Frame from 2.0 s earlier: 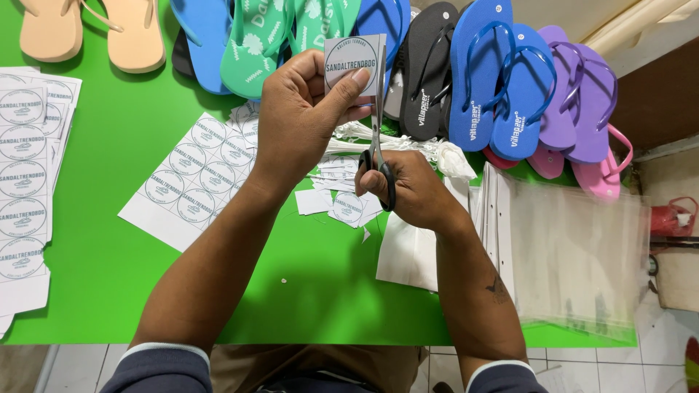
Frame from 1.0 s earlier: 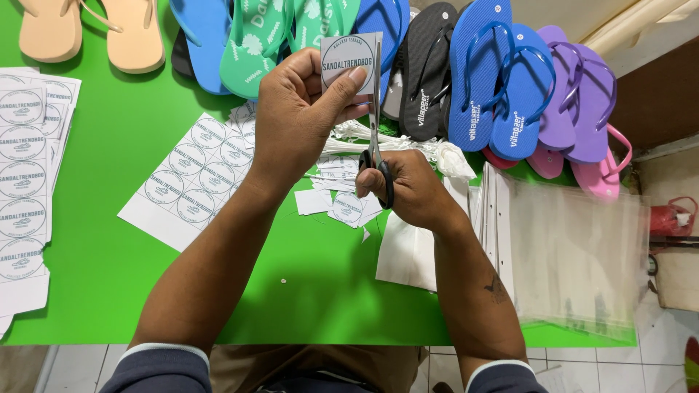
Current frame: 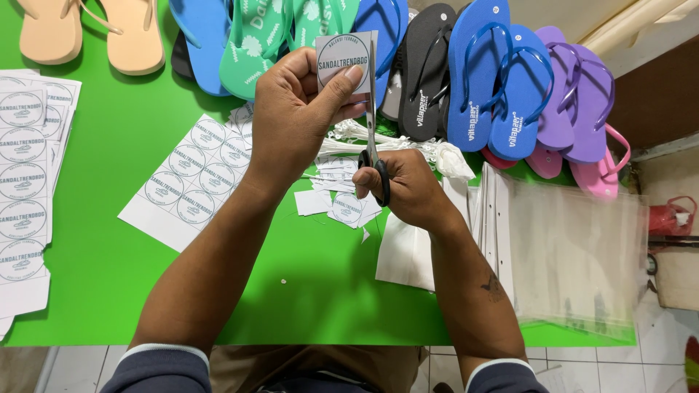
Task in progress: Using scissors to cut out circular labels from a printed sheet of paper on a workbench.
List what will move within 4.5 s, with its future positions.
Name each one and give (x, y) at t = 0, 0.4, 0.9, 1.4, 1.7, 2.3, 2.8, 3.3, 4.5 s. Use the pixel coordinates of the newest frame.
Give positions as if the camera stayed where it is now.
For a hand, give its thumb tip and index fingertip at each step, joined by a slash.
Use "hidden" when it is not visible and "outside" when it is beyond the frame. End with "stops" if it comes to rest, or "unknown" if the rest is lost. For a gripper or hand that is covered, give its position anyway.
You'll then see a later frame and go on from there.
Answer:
black-handled scissors: (371, 141) (371, 141) (366, 144) (366, 143) (364, 144) (364, 146) (365, 146) (365, 145) (446, 115)
square cut-out logo label: (344, 64) (343, 64) (331, 70) (331, 70) (329, 70) (331, 75) (331, 75) (333, 78) (359, 104)
left hand: (359, 72)/(344, 84) (358, 73)/(343, 87) (346, 58)/(340, 73) (344, 58)/(338, 74) (343, 54)/(337, 68) (347, 60)/(340, 76) (348, 60)/(340, 73) (350, 62)/(341, 78) (380, 120)/(368, 105)
right hand: (357, 169)/(359, 195) (353, 170)/(359, 195) (351, 177)/(355, 193) (349, 175)/(353, 191) (348, 176)/(352, 191) (347, 177)/(355, 193) (348, 177)/(349, 188) (348, 175)/(351, 189) (376, 147)/(384, 132)

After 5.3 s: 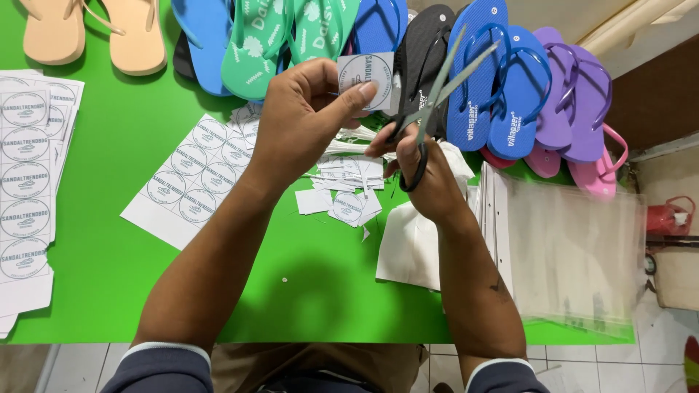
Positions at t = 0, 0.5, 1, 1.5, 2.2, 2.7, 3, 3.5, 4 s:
black-handled scissors: (426, 114) (381, 140) (378, 140) (466, 110) (467, 106) (477, 105) (478, 104) (485, 108) (493, 108)
square cut-out logo label: (366, 82) (355, 70) (353, 70) (377, 126) (381, 103) (264, 117) (253, 116) (254, 116) (271, 137)
printed sheet of nine circular labels: (196, 181) (196, 181) (196, 181) (196, 181) (196, 181) (196, 181) (196, 181) (196, 181) (225, 194)
left hand: (374, 90)/(359, 99) (363, 80)/(335, 89) (360, 78)/(342, 85) (376, 135)/(378, 128) (373, 102)/(362, 112) (265, 109)/(248, 121) (246, 104)/(226, 93) (252, 111)/(230, 113) (246, 148)/(189, 114)
right hand: (407, 141)/(378, 145) (371, 173)/(353, 187) (364, 172)/(356, 187) (391, 131)/(398, 128) (398, 125)/(393, 139) (410, 126)/(399, 139) (407, 127)/(398, 141) (408, 131)/(402, 150) (415, 137)/(410, 147)

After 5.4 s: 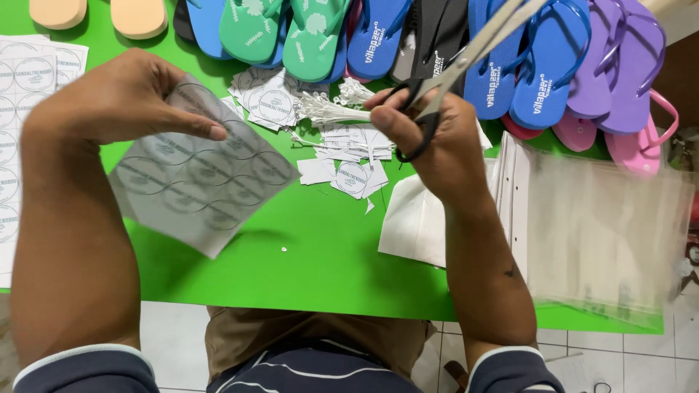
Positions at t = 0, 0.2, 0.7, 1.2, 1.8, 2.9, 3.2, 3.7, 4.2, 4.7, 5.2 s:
black-handled scissors: (446, 79) (380, 110) (421, 101) (430, 116) (440, 117) (467, 119) (482, 117) (499, 113) (516, 117) (507, 112) (494, 108)
printed sheet of nine circular labels: (199, 169) (268, 157) (350, 158) (356, 154) (359, 147) (367, 141) (370, 147) (365, 112) (387, 79) (381, 82) (385, 73)
square cut-out logo label: (232, 108) (230, 112) (227, 119) (233, 122) (263, 108) hidden hidden hidden hidden hidden hidden
left hand: (221, 137)/(212, 132) (278, 124)/(274, 113) (228, 143)/(203, 103) (238, 141)/(218, 108) (257, 134)/(248, 93) (326, 136)/(302, 76) (343, 103)/(335, 65) (322, 89)/(337, 105) (362, 86)/(364, 67) (351, 92)/(351, 68) (353, 65)/(353, 55)
right hand: (378, 116)/(382, 132) (333, 151)/(365, 115) (403, 137)/(435, 114) (410, 146)/(440, 129) (417, 144)/(450, 128) (429, 144)/(455, 126) (433, 153)/(456, 128) (445, 135)/(473, 124) (459, 120)/(487, 128) (454, 122)/(485, 124) (444, 127)/(478, 123)

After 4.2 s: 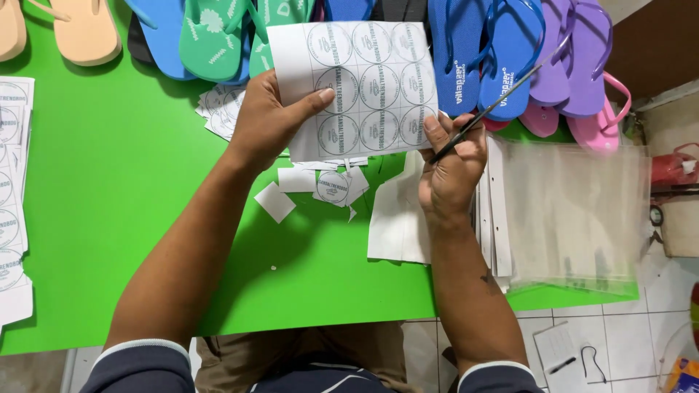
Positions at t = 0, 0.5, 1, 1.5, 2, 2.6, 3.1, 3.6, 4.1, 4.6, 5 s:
black-handled scissors: (484, 114) (475, 109) (462, 107) (450, 109) (455, 108) (454, 107) (393, 137) (348, 174) (355, 169) stops
printed sheet of nine circular labels: (356, 90) (351, 93) (353, 85) (337, 91) (344, 100) (345, 115) (287, 42) (294, 44) (300, 53) (304, 55) (306, 56)
left hand: (332, 98)/(331, 78) (321, 105)/(318, 80) (320, 79)/(319, 68) (317, 91)/(315, 75) (318, 95)/(320, 73) (321, 87)/(318, 81) outside/(204, 29) (228, 5)/(228, 30) (244, 15)/(235, 49) (252, 18)/(242, 54) (254, 19)/(243, 55)
right hand: (430, 120)/(458, 126) (426, 123)/(456, 122) (416, 129)/(449, 122) (408, 133)/(443, 112) (414, 128)/(447, 111) (413, 126)/(447, 113) (386, 166)/(351, 173) (345, 205)/(335, 220) (351, 196)/(343, 218) stops

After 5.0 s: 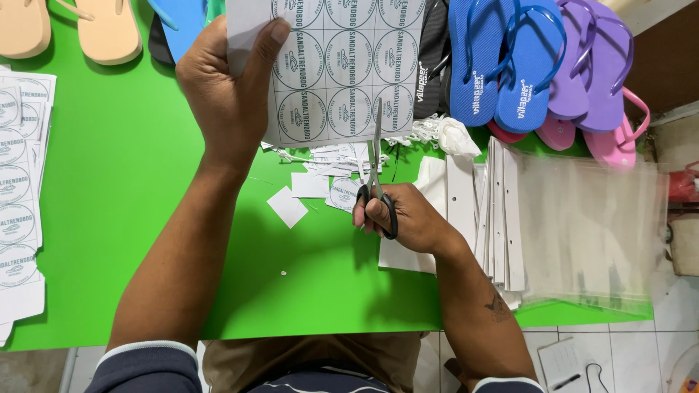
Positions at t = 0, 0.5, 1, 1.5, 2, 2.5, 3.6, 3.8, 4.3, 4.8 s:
left hand: (281, 25)/(268, 61) (285, 27)/(274, 57) (283, 26)/(275, 53) (285, 27)/(271, 60) (284, 27)/(276, 56) (286, 27)/(270, 64) (281, 26)/(274, 51) (279, 26)/(274, 45) (277, 25)/(270, 50) (277, 23)/(272, 43)

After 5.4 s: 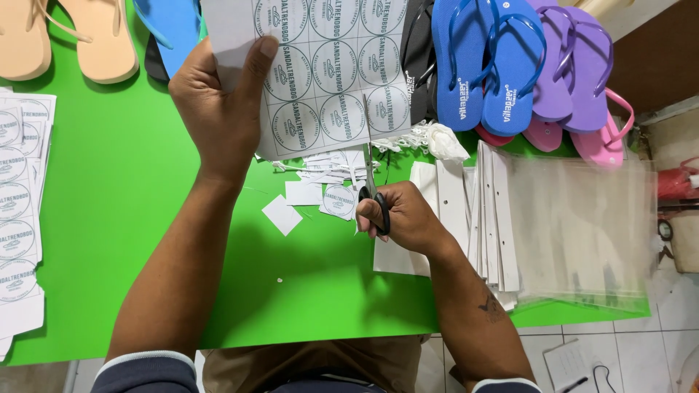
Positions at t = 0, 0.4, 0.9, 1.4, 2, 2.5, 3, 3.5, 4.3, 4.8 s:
black-handled scissors: (370, 172) (370, 172) (370, 171) (375, 171) (375, 170) (376, 170) (382, 171) (381, 170) (386, 177) (386, 176)
printed sheet of nine circular labels: (317, 71) (322, 72) (318, 73) (330, 82) (330, 81) (330, 81) (338, 86) (339, 86) (354, 94) (353, 94)
left hand: (269, 43)/(257, 74) (273, 44)/(254, 83) (271, 45)/(263, 72) (285, 52)/(277, 77) (285, 51)/(275, 77) (285, 52)/(278, 73) (295, 59)/(286, 82) (294, 56)/(285, 83) (307, 68)/(300, 78) (306, 67)/(301, 70)
right hand: (358, 204)/(362, 229) (357, 203)/(361, 228) (357, 201)/(363, 227) (361, 199)/(363, 225) (359, 199)/(365, 226) (361, 199)/(365, 224) (367, 196)/(369, 222) (364, 193)/(370, 221) (375, 191)/(371, 219) (371, 190)/(371, 220)

